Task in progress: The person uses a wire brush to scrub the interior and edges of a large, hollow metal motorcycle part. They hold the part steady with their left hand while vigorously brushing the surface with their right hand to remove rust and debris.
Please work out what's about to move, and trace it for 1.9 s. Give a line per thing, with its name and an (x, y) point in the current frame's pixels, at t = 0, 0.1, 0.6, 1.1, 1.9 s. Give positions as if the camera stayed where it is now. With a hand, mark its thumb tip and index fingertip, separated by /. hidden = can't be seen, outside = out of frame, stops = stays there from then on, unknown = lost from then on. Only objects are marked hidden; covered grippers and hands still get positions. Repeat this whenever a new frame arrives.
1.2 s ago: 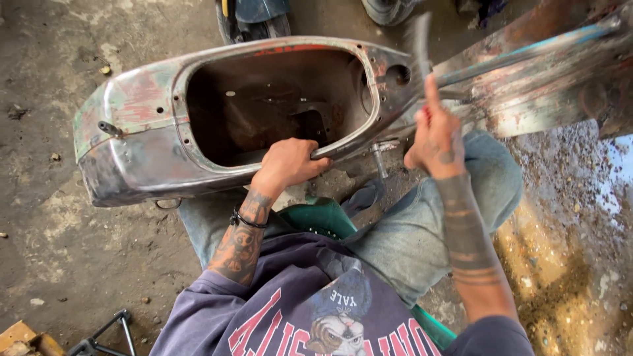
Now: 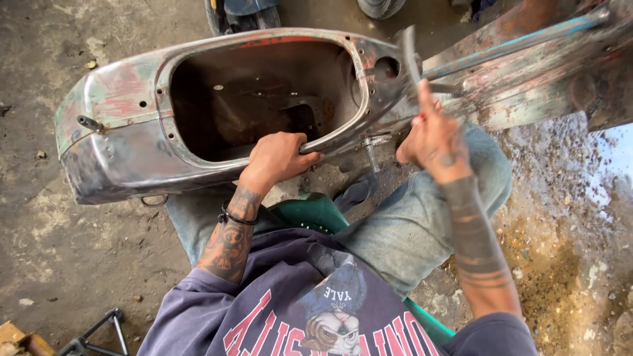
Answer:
wire brush with red handle: (414, 77) (378, 101) (418, 83) (443, 91) (417, 91)
left hand: (321, 157)/(303, 153) (320, 161)/(302, 152) (322, 158)/(303, 152) (373, 144)/(382, 92) (353, 152)/(354, 102)
right hand: (419, 117)/(425, 77) (390, 136)/(390, 105) (422, 121)/(427, 84) (429, 124)/(451, 91) (411, 129)/(428, 94)

